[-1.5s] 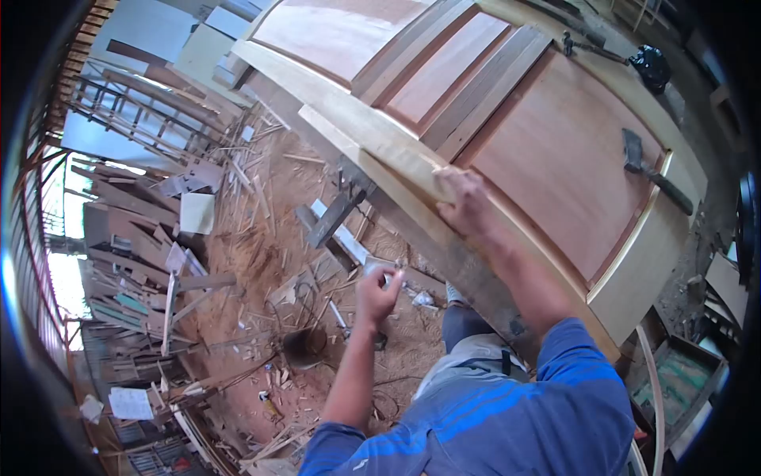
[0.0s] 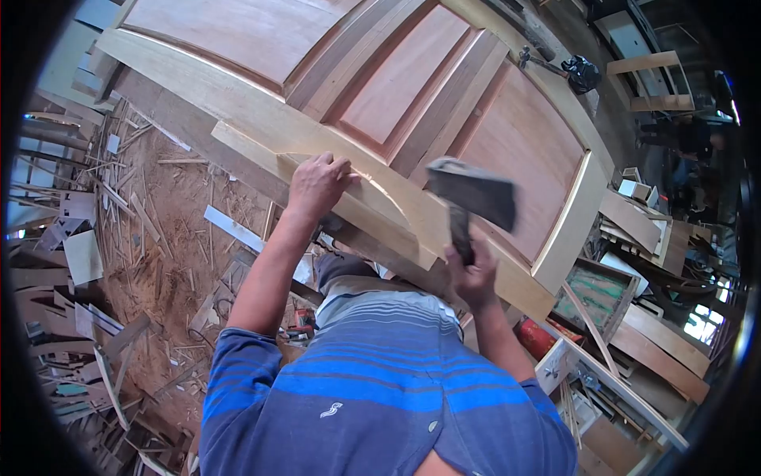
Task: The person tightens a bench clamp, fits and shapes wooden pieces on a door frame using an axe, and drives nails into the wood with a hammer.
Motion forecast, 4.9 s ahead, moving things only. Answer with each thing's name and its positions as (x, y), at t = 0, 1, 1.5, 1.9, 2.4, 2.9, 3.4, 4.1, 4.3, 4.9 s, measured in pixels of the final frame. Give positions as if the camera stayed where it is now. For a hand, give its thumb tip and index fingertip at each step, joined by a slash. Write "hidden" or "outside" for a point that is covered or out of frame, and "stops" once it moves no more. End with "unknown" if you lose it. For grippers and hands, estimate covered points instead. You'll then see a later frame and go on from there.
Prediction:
axe with dark handle: (461, 214) (396, 225) (335, 197) (339, 188) (482, 243) (500, 250) (495, 241) (490, 226) (454, 216) (449, 213)
curved wooden piece: (360, 200) (324, 169) (307, 160) (306, 158) (380, 214) (398, 223) (395, 223) (395, 196) stops
left hand: (357, 178)/(345, 167) (314, 149)/(303, 141) (293, 138)/(285, 128) (295, 139)/(284, 129) (385, 196)/(372, 184) (399, 168)/(390, 162) (382, 153)/(378, 154) (392, 137)/(384, 137) (392, 135)/(383, 136) (402, 142)/(387, 142)
right hand: (448, 247)/(458, 230) (406, 258)/(414, 245) (364, 229)/(375, 216) (365, 220)/(377, 207) (469, 266)/(474, 268) (485, 267)/(485, 272) (480, 264)/(484, 270) (479, 248)/(489, 234) (462, 238)/(472, 231) (464, 242)/(470, 233)

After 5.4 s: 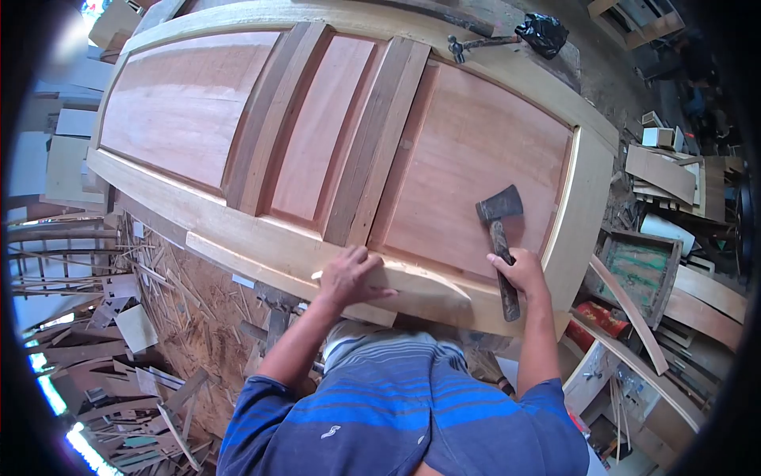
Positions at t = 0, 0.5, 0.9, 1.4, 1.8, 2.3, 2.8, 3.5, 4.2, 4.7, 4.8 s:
ball-peen hammer: (479, 44) (479, 44) (470, 100) (424, 233) (417, 233) (421, 226) (272, 223) (246, 208) (221, 219) (216, 218) (206, 224)
curved wooden piece: (402, 288) (411, 284) (404, 285) (348, 285) stops
left hand: (395, 293)/(379, 264) (409, 292)/(388, 263) (409, 286)/(387, 255) (276, 231)/(278, 226) (261, 248)/(262, 240) (243, 237)/(240, 231) (224, 225)/(218, 219) (220, 216)/(218, 212) (224, 215)/(216, 211) (223, 218)/(209, 208) (219, 223)/(201, 210)
right hand: (492, 257)/(509, 265) (489, 51)/(483, 37) (473, 112)/(484, 110) (431, 244)/(440, 244) (420, 248)/(431, 245) (435, 256)/(443, 247) (295, 237)/(290, 218) (270, 227)/(267, 209) (251, 227)/(237, 209) (247, 227)/(230, 209) (237, 235)/(219, 216)

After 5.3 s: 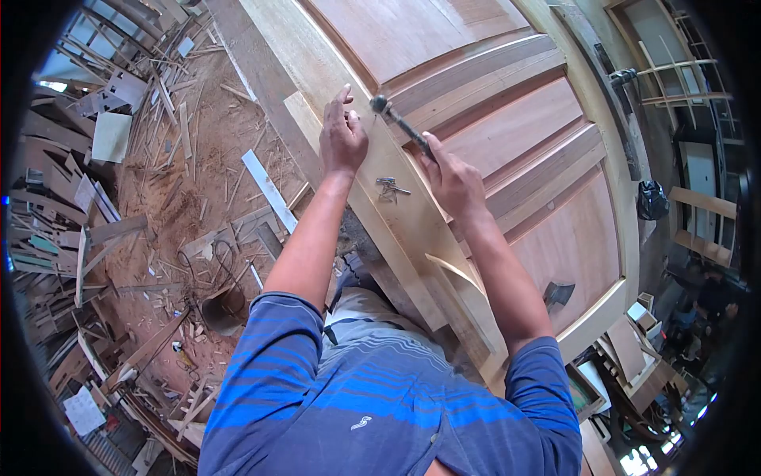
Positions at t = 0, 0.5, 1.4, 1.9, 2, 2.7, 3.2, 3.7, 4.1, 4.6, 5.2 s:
ball-peen hammer: (405, 127) (410, 127) (402, 119) (432, 161) (438, 169) (444, 185) (445, 185) (443, 182) (443, 183) (442, 185) (437, 157)
left hand: (350, 116)/(348, 86) (344, 116)/(344, 86) (345, 119)/(348, 88) (387, 173)/(390, 166) (389, 179)/(391, 173) (380, 184)/(377, 175) (378, 182)/(375, 177) (377, 142)/(378, 132) (369, 150)/(370, 143) (380, 121)/(386, 114) (380, 125)/(379, 114)
right hand: (430, 161)/(429, 131) (425, 165)/(431, 132) (423, 156)/(423, 123) (442, 198)/(449, 171) (447, 207)/(456, 182) (450, 218)/(459, 195) (451, 219)/(459, 197) (451, 218)/(458, 197) (448, 218)/(457, 197) (449, 218)/(457, 199) (441, 196)/(450, 179)

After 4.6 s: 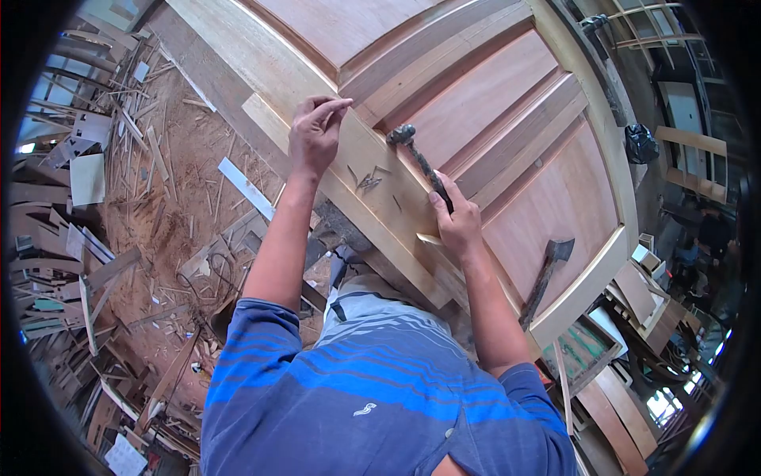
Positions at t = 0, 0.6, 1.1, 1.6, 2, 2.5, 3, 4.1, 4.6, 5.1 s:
ball-peen hammer: (421, 161) (410, 134) (378, 127) (379, 120) (378, 109) (372, 123) (377, 115) (384, 118) (406, 142) (412, 143)
left hand: (344, 107)/(348, 99) (344, 111)/(342, 99) (348, 112)/(339, 91) (347, 113)/(340, 92) (331, 115)/(327, 84) (321, 111)/(320, 82) (315, 108)/(319, 80) (316, 110)/(320, 87) (368, 169)/(369, 161) (379, 181)/(378, 177)
right hand: (434, 195)/(439, 173) (421, 173)/(428, 154) (400, 161)/(402, 130) (400, 161)/(404, 127) (398, 158)/(402, 119) (399, 157)/(394, 125) (406, 148)/(398, 115) (402, 159)/(406, 121) (423, 178)/(426, 147) (426, 179)/(430, 152)

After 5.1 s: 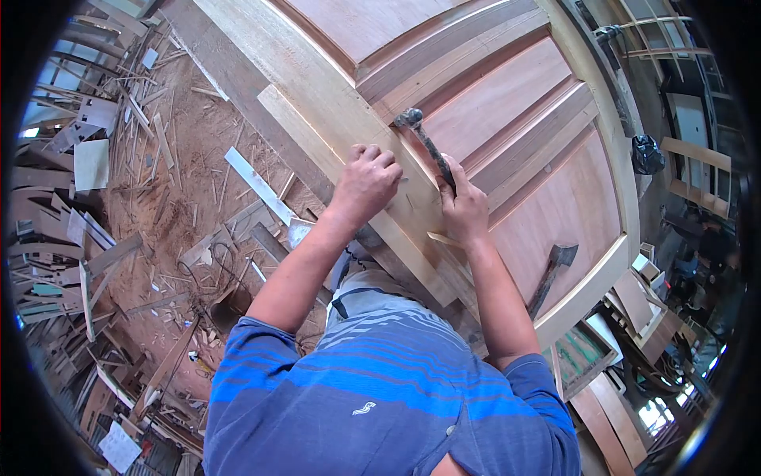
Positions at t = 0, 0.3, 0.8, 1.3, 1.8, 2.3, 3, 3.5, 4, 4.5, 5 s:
ball-peen hammer: (428, 143) (428, 143) (428, 143) (429, 144) (421, 122) (403, 112) (423, 94) (394, 116) (405, 96) (388, 117) (408, 140)
left hand: (393, 179)/(393, 175) (374, 140)/(375, 131) (355, 100)/(356, 90) (357, 98)/(355, 88) (361, 102)/(359, 86) (359, 103)/(353, 83) (331, 103)/(340, 76) (327, 101)/(336, 74) (328, 102)/(336, 77) (326, 103)/(335, 81) (366, 173)/(364, 153)
right hand: (440, 179)/(446, 153) (440, 180)/(447, 155) (440, 178)/(447, 154) (440, 179)/(447, 155) (434, 164)/(441, 139) (424, 153)/(429, 120) (431, 146)/(440, 109) (425, 150)/(422, 115) (425, 146)/(424, 111) (418, 160)/(407, 128) (430, 187)/(428, 154)

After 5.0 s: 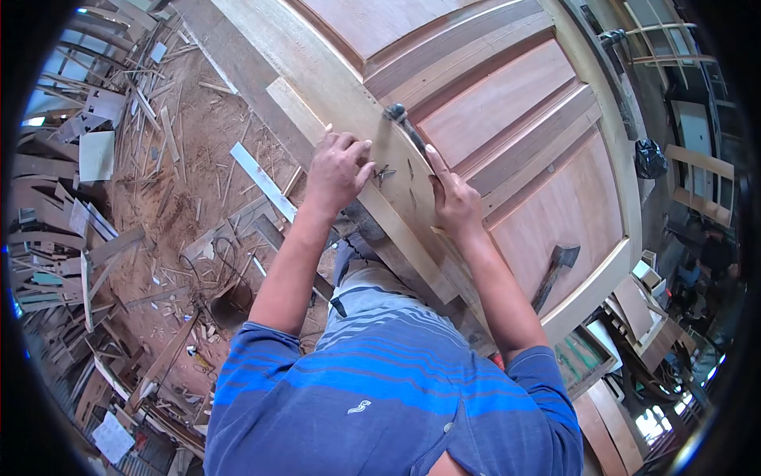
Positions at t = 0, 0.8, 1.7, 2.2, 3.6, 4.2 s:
ball-peen hammer: (413, 134) (424, 138) (428, 139) (423, 127) (410, 114) (405, 123)
left hand: (370, 165)/(370, 146) (362, 152)/(373, 145) (376, 109)/(375, 100) (378, 110)/(374, 88) (352, 108)/(359, 83) (350, 110)/(360, 86)
right hand: (434, 182)/(432, 148) (437, 181)/(444, 148) (437, 178)/(446, 146) (437, 172)/(446, 141) (440, 164)/(437, 131) (438, 172)/(434, 142)

